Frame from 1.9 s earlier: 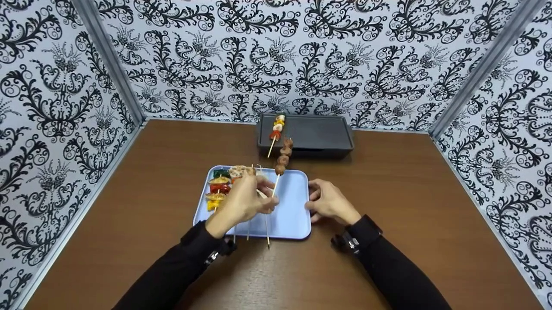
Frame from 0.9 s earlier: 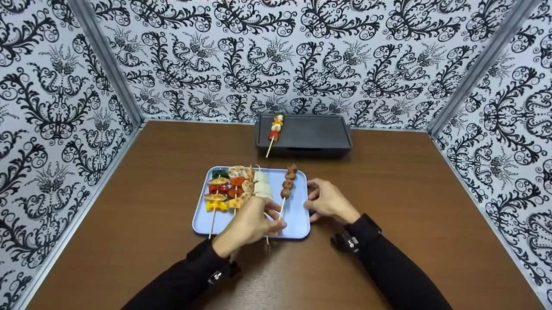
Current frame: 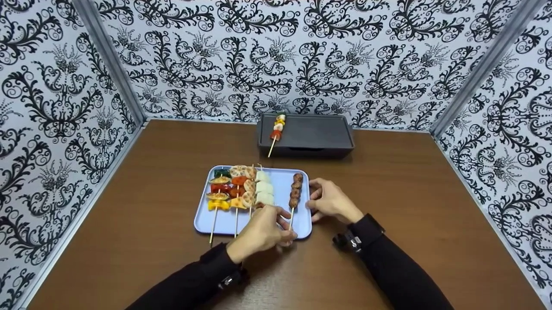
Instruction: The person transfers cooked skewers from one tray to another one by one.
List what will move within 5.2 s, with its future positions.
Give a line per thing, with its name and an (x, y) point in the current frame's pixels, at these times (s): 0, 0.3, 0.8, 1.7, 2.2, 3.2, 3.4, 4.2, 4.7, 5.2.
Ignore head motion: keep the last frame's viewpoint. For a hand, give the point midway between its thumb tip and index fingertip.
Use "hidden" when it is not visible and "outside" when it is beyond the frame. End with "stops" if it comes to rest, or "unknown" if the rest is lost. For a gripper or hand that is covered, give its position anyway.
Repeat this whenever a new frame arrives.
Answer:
left hand: (295, 230) (298, 230) (302, 232) (300, 221) (295, 204) (283, 167) (282, 161) (276, 147) stops

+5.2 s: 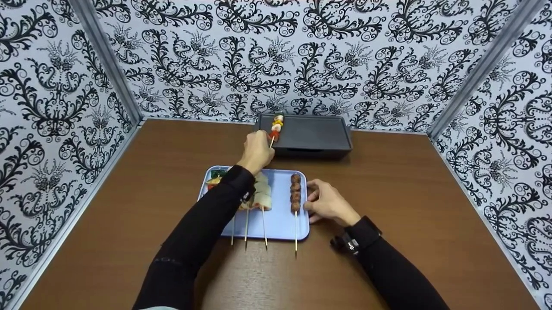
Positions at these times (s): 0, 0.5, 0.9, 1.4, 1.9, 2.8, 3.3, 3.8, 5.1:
skewer with colorful peppers and white balls: (276, 130) (277, 131) (277, 132) (276, 133) (276, 133) (277, 134) (279, 141) (282, 153) (284, 187)
left hand: (270, 149) (273, 153) (275, 155) (276, 157) (276, 157) (276, 162) (278, 171) (279, 184) (280, 224)

